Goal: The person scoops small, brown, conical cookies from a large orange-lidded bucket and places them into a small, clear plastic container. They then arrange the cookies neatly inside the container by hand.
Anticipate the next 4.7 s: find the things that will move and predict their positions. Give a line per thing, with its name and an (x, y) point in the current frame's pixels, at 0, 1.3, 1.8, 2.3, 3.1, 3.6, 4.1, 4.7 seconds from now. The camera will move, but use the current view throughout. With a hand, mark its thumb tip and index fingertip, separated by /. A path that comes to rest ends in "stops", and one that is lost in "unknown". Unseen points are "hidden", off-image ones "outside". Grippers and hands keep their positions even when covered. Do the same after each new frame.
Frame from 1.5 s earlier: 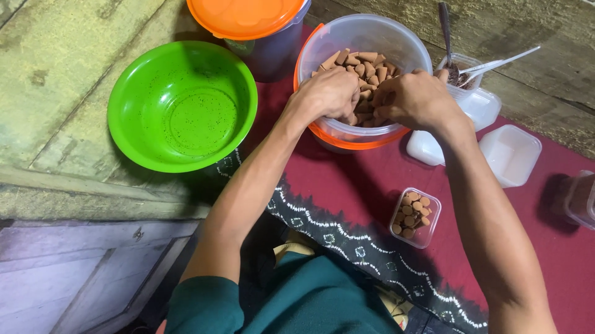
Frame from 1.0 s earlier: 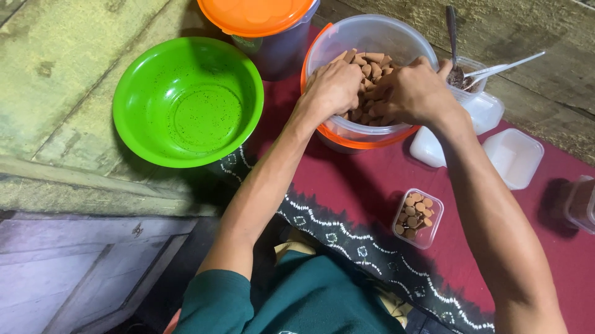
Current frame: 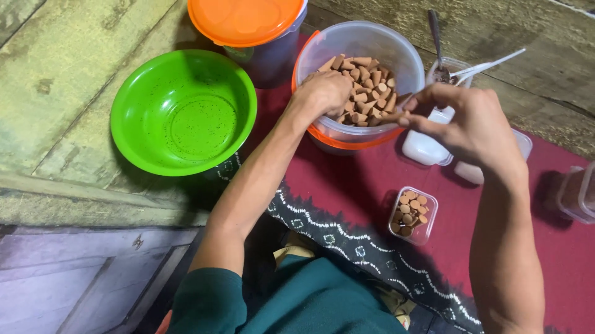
brown conical cookie: (394, 118) (421, 163) (424, 200) (445, 255) (445, 248) (441, 248) (436, 243) (423, 235)
brown conical cookie: hidden hidden (398, 184) (413, 228) hidden hidden hidden hidden
left hand: (319, 104)/(328, 110) (354, 123)/(344, 113) (387, 186)/(390, 177) (406, 228)/(410, 221) (425, 225)/(431, 225) (422, 225)/(420, 224) (408, 221)/(419, 223) (409, 225)/(418, 224)
right hand: (398, 122)/(410, 114) (431, 170)/(439, 164) (437, 212)/(443, 200) (450, 262)/(460, 252) (446, 253)/(456, 244) (441, 253)/(450, 244) (436, 248)/(445, 240) (421, 239)/(425, 234)

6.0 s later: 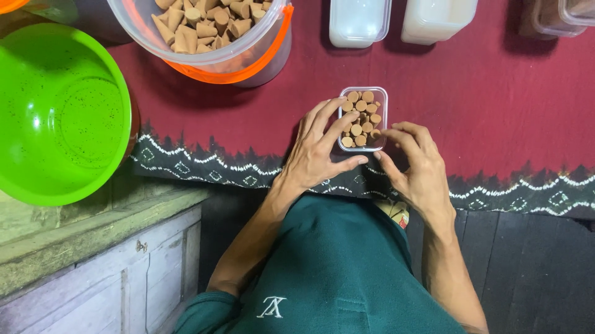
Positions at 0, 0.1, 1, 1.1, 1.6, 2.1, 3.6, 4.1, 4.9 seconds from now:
left hand: (366, 159)/(359, 114) (362, 156)/(354, 119) (363, 178)/(360, 131) (362, 177)/(359, 132) (364, 164)/(355, 112) (365, 155)/(356, 105) (347, 134)/(355, 98) (346, 139)/(354, 97) (356, 134)/(355, 96)
right hand: (373, 153)/(382, 133) (372, 151)/(384, 126) (364, 157)/(372, 135) (363, 159)/(371, 134) (356, 154)/(370, 117) (353, 147)/(372, 105) (377, 131)/(373, 97) (376, 134)/(369, 99) (370, 135)/(368, 108)

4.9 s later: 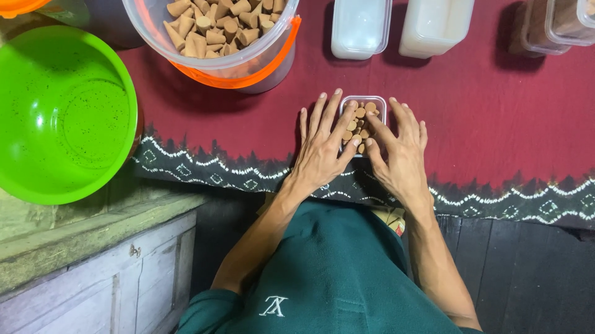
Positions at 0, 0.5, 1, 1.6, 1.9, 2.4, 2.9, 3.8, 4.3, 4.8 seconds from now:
left hand: (356, 140)/(355, 104) (357, 140)/(357, 102) (357, 147)/(362, 128) (360, 158)/(359, 139) (355, 146)/(362, 129) (356, 139)/(362, 117) (356, 144)/(361, 116) (360, 157)/(356, 124) (360, 158)/(357, 132) (361, 165)/(354, 146)
right hand: (369, 141)/(367, 115) (372, 137)/(371, 108) (367, 149)/(366, 128) (367, 152)/(366, 140) (364, 146)/(366, 129) (361, 136)/(366, 111) (364, 150)/(366, 128) (367, 145)/(365, 124) (364, 157)/(363, 143) (366, 153)/(366, 149)

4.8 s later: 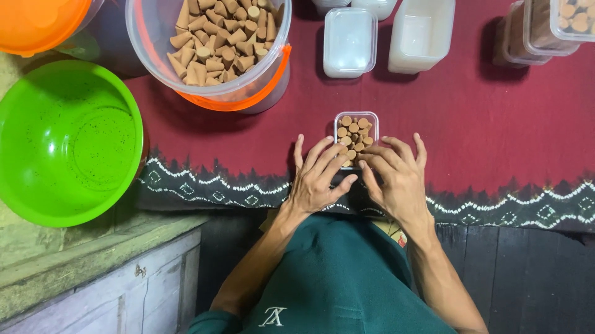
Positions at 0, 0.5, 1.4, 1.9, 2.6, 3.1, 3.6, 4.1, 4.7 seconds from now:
left hand: (357, 175)/(348, 158) (361, 163)/(354, 130) (360, 178)/(350, 144) (363, 179)/(355, 141) (345, 155)/(356, 126) (346, 155)/(352, 133) (344, 154)/(352, 132) (343, 151)/(350, 129) (346, 165)/(354, 145)
right hand: (360, 164)/(360, 160) (366, 145)/(362, 131) (361, 162)/(360, 150) (363, 162)/(362, 150) (364, 143)/(363, 120) (359, 156)/(367, 127) (358, 158)/(371, 130) (360, 152)/(363, 131) (367, 162)/(367, 155)

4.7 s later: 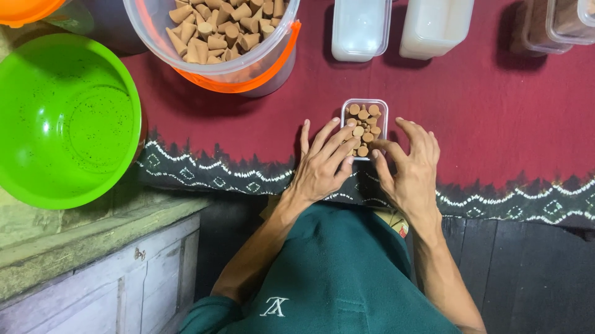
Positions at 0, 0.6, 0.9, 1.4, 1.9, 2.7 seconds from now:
clear rectangular plastic lid: (361, 26) (361, 26) (361, 26) (369, 84) (366, 131) (361, 131)
left hand: (352, 156)/(360, 135) (347, 82)/(344, 56) (354, 84)/(347, 53) (342, 107)/(334, 79) (335, 115)/(352, 105) (338, 117)/(346, 96)
right hand: (374, 153)/(374, 146) (379, 87)/(389, 58) (380, 68)/(389, 43) (384, 107)/(394, 90) (392, 117)/(388, 104) (392, 116)/(385, 103)

